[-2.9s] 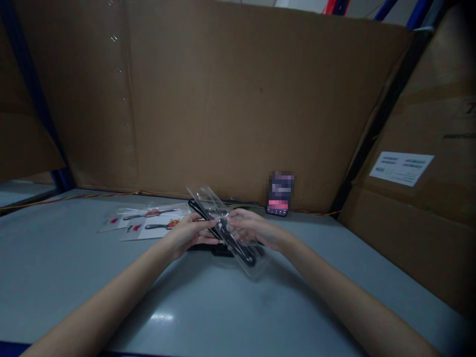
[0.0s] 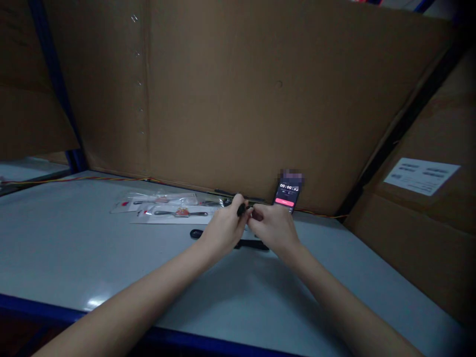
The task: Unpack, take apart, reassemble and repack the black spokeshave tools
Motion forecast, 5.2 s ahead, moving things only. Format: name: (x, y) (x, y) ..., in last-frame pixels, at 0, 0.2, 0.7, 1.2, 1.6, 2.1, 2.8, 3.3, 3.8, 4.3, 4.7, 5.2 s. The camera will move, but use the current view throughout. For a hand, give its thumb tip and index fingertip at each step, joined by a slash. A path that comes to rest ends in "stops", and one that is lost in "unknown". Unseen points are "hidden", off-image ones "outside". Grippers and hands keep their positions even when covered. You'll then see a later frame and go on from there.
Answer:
black spokeshave: (244, 211) (241, 212) (234, 208) (235, 209) (235, 207) (235, 209) (235, 211) stops
left hand: (251, 212)/(251, 212) (247, 208)/(246, 210) (240, 201)/(238, 203) (238, 199)/(234, 200) (238, 199)/(234, 200) (239, 201)/(236, 203) (237, 201)/(234, 202) (240, 206)/(235, 206) (237, 205)/(234, 204) stops
right hand: (252, 215)/(254, 223) (249, 217)/(250, 224) (242, 209)/(249, 214) (252, 208)/(245, 204) (244, 214)/(243, 212) (240, 215)/(238, 213) (247, 212)/(239, 207) (241, 217)/(234, 212) (247, 214)/(239, 213) (242, 218)/(233, 212) (239, 218)/(237, 217) (241, 216)/(243, 216)

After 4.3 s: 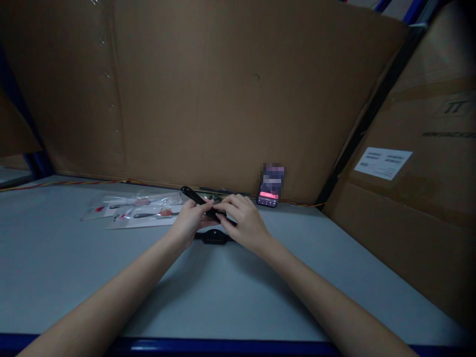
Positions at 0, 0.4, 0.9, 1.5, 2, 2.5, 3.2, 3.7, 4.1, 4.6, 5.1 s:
right hand: (222, 215)/(214, 210) (219, 215)/(217, 215) (222, 213)/(223, 213) (219, 215)/(218, 212) (225, 215)/(218, 213) (218, 212)/(223, 210) (219, 213)/(223, 213) (225, 213)/(214, 209) (221, 213)/(220, 207) (220, 214)/(217, 214) (223, 212)/(220, 207)

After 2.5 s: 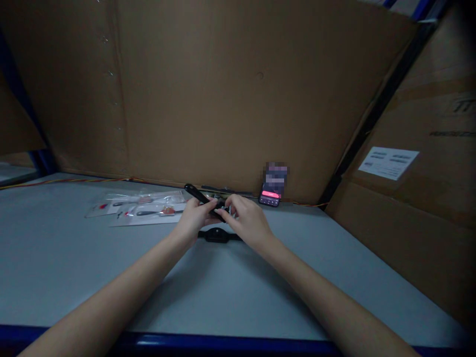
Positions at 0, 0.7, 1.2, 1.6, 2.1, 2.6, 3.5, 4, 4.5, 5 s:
black spokeshave: (216, 207) (216, 209) (216, 210) (215, 209) (215, 209) (215, 211) (218, 216) (218, 217) (218, 217) (213, 208)
small silver thumbscrew: hidden hidden hidden (219, 206) (220, 207) (221, 207) (221, 207) (220, 208) (220, 209) (240, 218)
left hand: (219, 201)/(217, 201) (220, 202)/(215, 200) (219, 204)/(217, 199) (218, 204)/(216, 200) (219, 202)/(218, 199) (218, 203)/(217, 199) (221, 209)/(218, 203) (218, 209)/(215, 203) (219, 209)/(215, 202) (211, 202)/(205, 196)
right hand: (222, 210)/(226, 208) (222, 211)/(226, 211) (228, 212)/(217, 208) (225, 211)/(223, 206) (223, 212)/(220, 212) (226, 210)/(223, 205) (230, 212)/(225, 218) (223, 214)/(222, 217) (226, 212)/(222, 214) (241, 218)/(240, 220)

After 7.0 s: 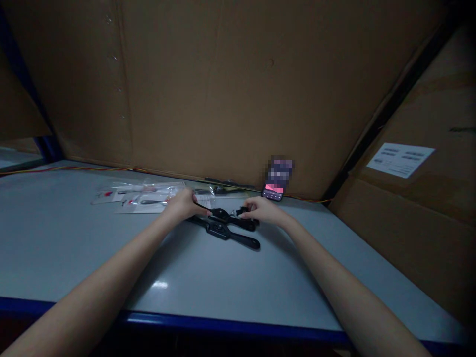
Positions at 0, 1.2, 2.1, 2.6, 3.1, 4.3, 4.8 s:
black spokeshave: (220, 190) (219, 189) (242, 185) (247, 204) (249, 205) (254, 192) (255, 194)
clear plastic blister shell: hidden (220, 189) (242, 186) (244, 202) (246, 202) (248, 192) (249, 193)
printed white backing card: hidden (218, 190) (237, 188) (234, 195) (231, 193) (217, 183) (203, 178)
left hand: (211, 212)/(196, 202) (207, 196)/(199, 192) (203, 185)/(206, 184) (218, 191)/(219, 186) (209, 175)/(210, 183) (184, 167)/(182, 167) (170, 162)/(168, 161)
right hand: (241, 217)/(244, 215) (239, 191)/(238, 185) (270, 195)/(257, 180) (247, 216)/(243, 180) (250, 217)/(243, 183) (255, 198)/(242, 186) (261, 199)/(245, 187)

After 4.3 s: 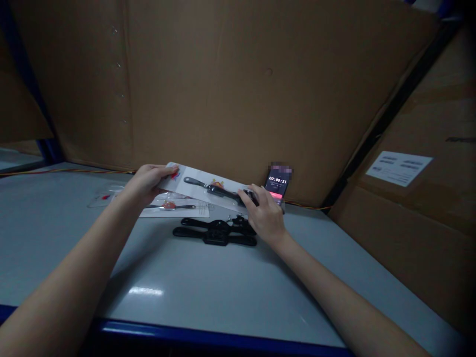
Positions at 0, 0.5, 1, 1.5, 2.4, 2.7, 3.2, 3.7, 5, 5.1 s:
black spokeshave: (250, 198) (252, 200) (265, 193) (258, 194) (230, 209) (226, 206) (216, 206) (222, 210) (225, 206) (225, 206)
clear plastic blister shell: (245, 198) (246, 199) (249, 188) (241, 191) (225, 203) (231, 197) (239, 205) hidden hidden hidden
printed white backing card: (212, 188) (198, 183) (157, 164) (150, 191) stops
left hand: (180, 172)/(179, 172) (167, 166)/(165, 165) (115, 165)/(115, 164) (134, 176)/(101, 172) (230, 211)/(234, 207) (223, 212)/(227, 199) (217, 198)/(219, 195) (226, 202)/(228, 196) (232, 199)/(235, 195) (231, 199)/(235, 194)
right hand: (252, 204)/(239, 192) (258, 206)/(242, 193) (275, 202)/(259, 186) (268, 204)/(251, 189) (234, 215)/(226, 199) (232, 216)/(233, 195) (241, 212)/(240, 203) (230, 219)/(232, 214) (237, 207)/(235, 206) (237, 209)/(233, 204)

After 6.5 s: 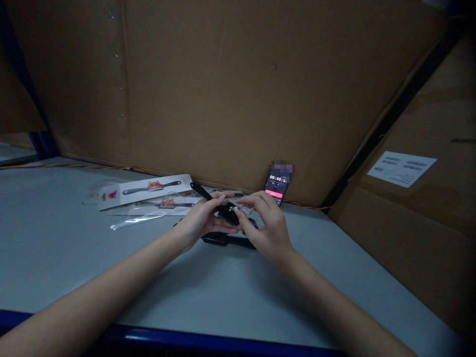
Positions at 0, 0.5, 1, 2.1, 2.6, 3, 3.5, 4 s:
black spokeshave: (228, 212) (226, 213) (226, 212) (227, 214) (230, 223) (228, 221) (226, 220) (226, 216)
left hand: (226, 199)/(234, 196) (227, 200)/(234, 196) (228, 201)/(233, 195) (230, 203)/(235, 200) (230, 216)/(236, 208) (231, 209)/(231, 205) (228, 212)/(230, 203) (227, 211)/(228, 201)
right hand: (241, 212)/(236, 207) (240, 217)/(232, 213) (237, 214)/(234, 206) (237, 215)/(232, 203) (237, 223)/(227, 218) (230, 217)/(237, 220) (235, 220)/(226, 216) (233, 218)/(232, 209)

